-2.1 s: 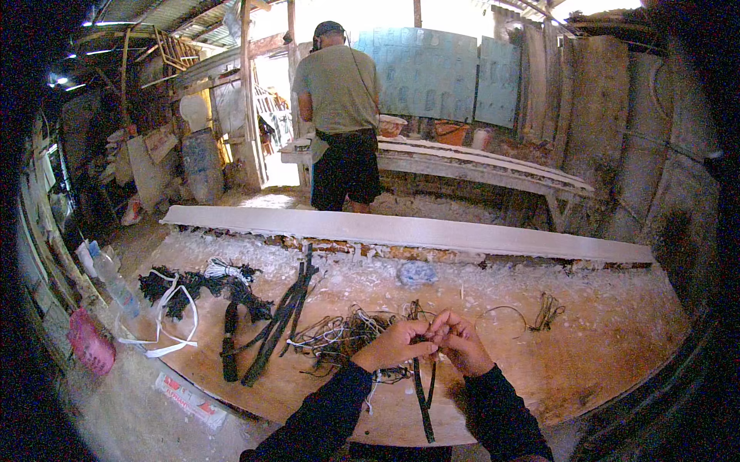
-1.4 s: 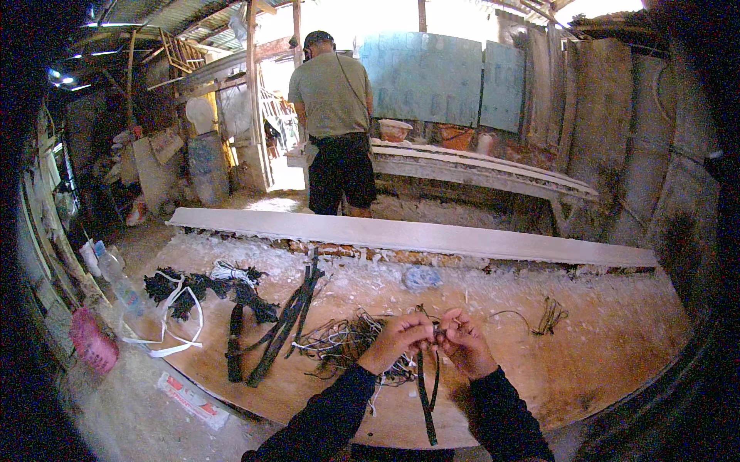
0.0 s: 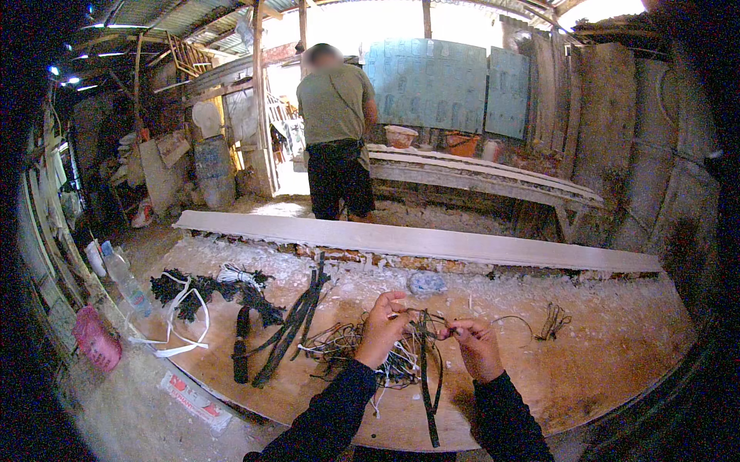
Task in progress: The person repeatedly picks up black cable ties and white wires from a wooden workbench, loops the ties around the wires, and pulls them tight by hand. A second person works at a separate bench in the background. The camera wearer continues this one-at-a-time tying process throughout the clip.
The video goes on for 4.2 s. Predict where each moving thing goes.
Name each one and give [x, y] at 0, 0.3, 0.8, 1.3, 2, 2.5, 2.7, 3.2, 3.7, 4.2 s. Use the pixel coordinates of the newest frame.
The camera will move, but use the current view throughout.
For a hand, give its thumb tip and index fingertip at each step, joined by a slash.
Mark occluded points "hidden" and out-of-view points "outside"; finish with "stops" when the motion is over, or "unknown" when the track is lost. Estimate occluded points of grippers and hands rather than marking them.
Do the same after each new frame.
thin dark wire strip: [435, 320] [442, 320] [437, 319] [406, 334] [457, 344] [413, 323] [404, 334] [437, 329] [449, 334] [404, 331]
left hand: [413, 314]/[404, 297] [434, 334]/[428, 304] [419, 316]/[410, 301] [399, 307]/[397, 304] [440, 371]/[442, 363] [399, 307]/[395, 304] [395, 306]/[393, 306] [423, 326]/[419, 322] [440, 354]/[422, 349] [397, 305]/[393, 304]
right hand: [454, 334]/[449, 320] [448, 331]/[461, 321] [457, 324]/[456, 322] [418, 369]/[413, 361] [473, 313]/[477, 314] [430, 349]/[430, 346] [414, 369]/[409, 361] [437, 342]/[449, 346] [466, 317]/[472, 315] [417, 368]/[415, 363]

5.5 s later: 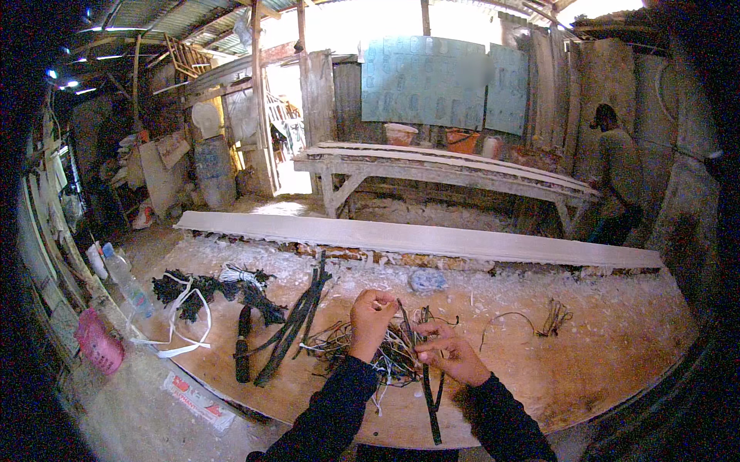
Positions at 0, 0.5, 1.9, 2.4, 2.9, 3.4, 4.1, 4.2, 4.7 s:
thin dark wire strip: [409, 327] [413, 333] [402, 330] [429, 322] [463, 335] [413, 320] [435, 330] [452, 328] [461, 336]
left hand: [394, 300]/[389, 301] [406, 311]/[402, 309] [399, 306]/[394, 303] [422, 320]/[418, 318] [460, 372]/[455, 368] [396, 303]/[393, 301] [426, 326]/[425, 324] [437, 339]/[436, 337] [458, 361]/[450, 360]
right hand: [420, 360]/[416, 351] [418, 360]/[418, 355] [405, 372]/[406, 363] [435, 338]/[443, 341] [465, 314]/[471, 312] [432, 344]/[434, 340] [440, 334]/[449, 334] [464, 318]/[474, 322] [465, 316]/[466, 311]

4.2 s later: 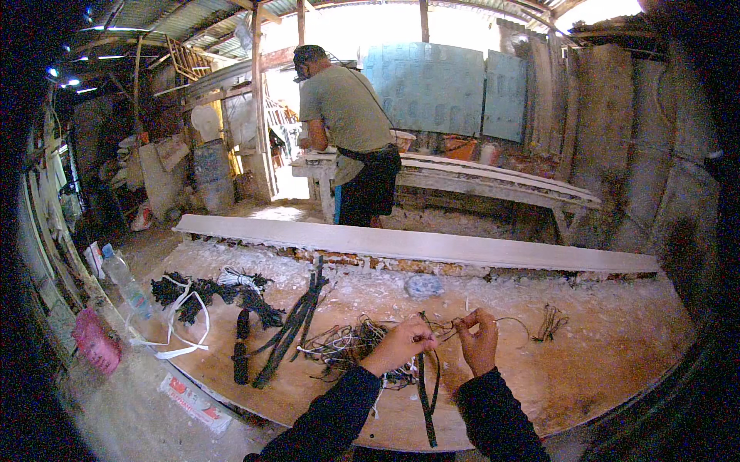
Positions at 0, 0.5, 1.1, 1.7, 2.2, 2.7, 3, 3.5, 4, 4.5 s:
thin dark wire strip: [447, 333] [456, 341] [405, 328] [423, 335] [458, 339] [437, 323] [405, 324] [356, 303] hidden hidden
long flat black strip: [423, 390] [423, 390] [423, 390] [423, 390] [423, 390] [423, 390] [423, 390] [423, 390] [422, 389] [426, 360]
left hand: [433, 343]/[432, 341] [453, 365]/[446, 364] [389, 305]/[386, 305] [414, 323]/[412, 319] [455, 361]/[450, 362] [415, 325]/[416, 326] [388, 310]/[388, 312] [333, 292]/[334, 300] [353, 313]/[353, 317] [395, 317]/[398, 306]
right hand: [460, 323]/[469, 326] [461, 320]/[462, 316] [419, 354]/[416, 350] [428, 351]/[433, 349] [464, 316]/[471, 315] [453, 323]/[456, 324] [426, 344]/[431, 344] [417, 354]/[423, 357] [419, 362]/[421, 347] [421, 355]/[426, 331]

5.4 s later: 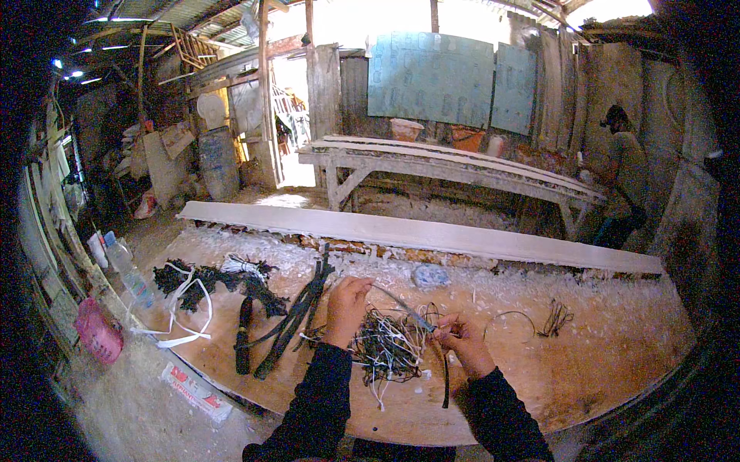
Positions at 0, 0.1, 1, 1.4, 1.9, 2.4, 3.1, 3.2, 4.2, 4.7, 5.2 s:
long flat black strip: [421, 321] [411, 313] [396, 300] [396, 298] [429, 295] [461, 246] [408, 277] [409, 273] [423, 250] [416, 254] [395, 269]
left hand: [367, 290]/[371, 283] [359, 284]/[362, 277] [335, 274]/[338, 269] [336, 274]/[339, 269] [366, 298]/[367, 293] [398, 297]/[395, 295] [429, 324]/[427, 326] [429, 324]/[427, 326] [416, 314]/[418, 308] [392, 302]/[396, 297] [433, 327]/[435, 322]
right hand: [436, 335]/[441, 324] [439, 333]/[444, 325] [448, 325]/[450, 317] [451, 320]/[454, 320] [502, 299]/[495, 302] [499, 300]/[494, 299] [441, 330]/[440, 331] [441, 331]/[440, 332] [463, 313]/[463, 310] [474, 306]/[474, 310] [440, 330]/[444, 325]

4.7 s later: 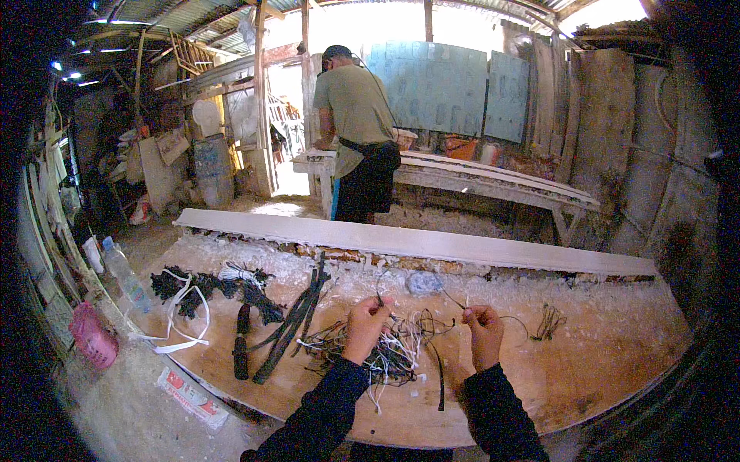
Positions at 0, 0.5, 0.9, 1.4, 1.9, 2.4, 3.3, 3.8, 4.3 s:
long flat black strip: [410, 261] [390, 276] [401, 284] [391, 268] [414, 260] [424, 263] [419, 261] [400, 258] [396, 262]
left hand: [387, 308]/[390, 304] [427, 332]/[429, 327] [425, 330]/[427, 326] [423, 325]/[428, 320] [425, 329]/[429, 326] [426, 327]/[426, 326] [426, 328]/[426, 326] [422, 326]/[418, 313] [421, 326]/[421, 315]
right hand: [467, 311]/[467, 315] [435, 335]/[439, 330] [432, 339]/[432, 336] [431, 336]/[431, 334] [432, 338]/[435, 335] [432, 339]/[435, 331] [433, 336]/[438, 332] [430, 340]/[431, 333] [432, 344]/[430, 333]

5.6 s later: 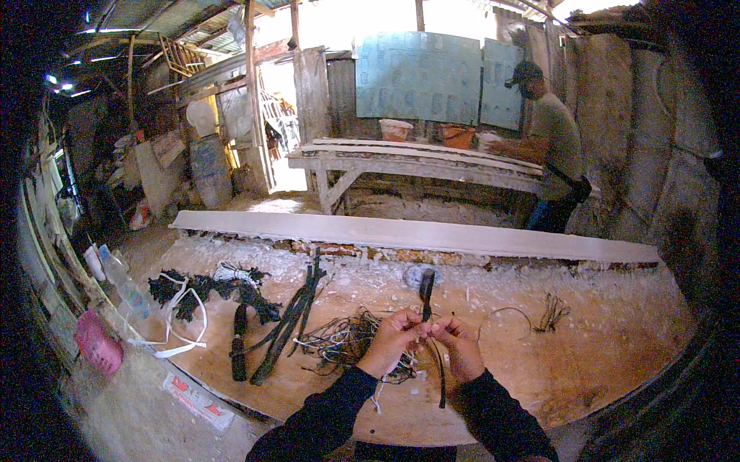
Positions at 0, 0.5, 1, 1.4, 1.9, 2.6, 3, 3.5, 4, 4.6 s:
long flat black strip: [429, 271] [463, 282] [479, 290] [446, 334] [445, 365] [432, 363] [443, 336] [441, 365] [442, 333] [443, 333]
left hand: [426, 325]/[423, 326] [424, 327]/[426, 326] [426, 326]/[430, 319] [429, 328]/[426, 313] [434, 336]/[427, 316] [430, 333]/[431, 317] [431, 329]/[429, 314] [431, 333]/[433, 320] [427, 331]/[429, 319] [429, 331]/[429, 311]

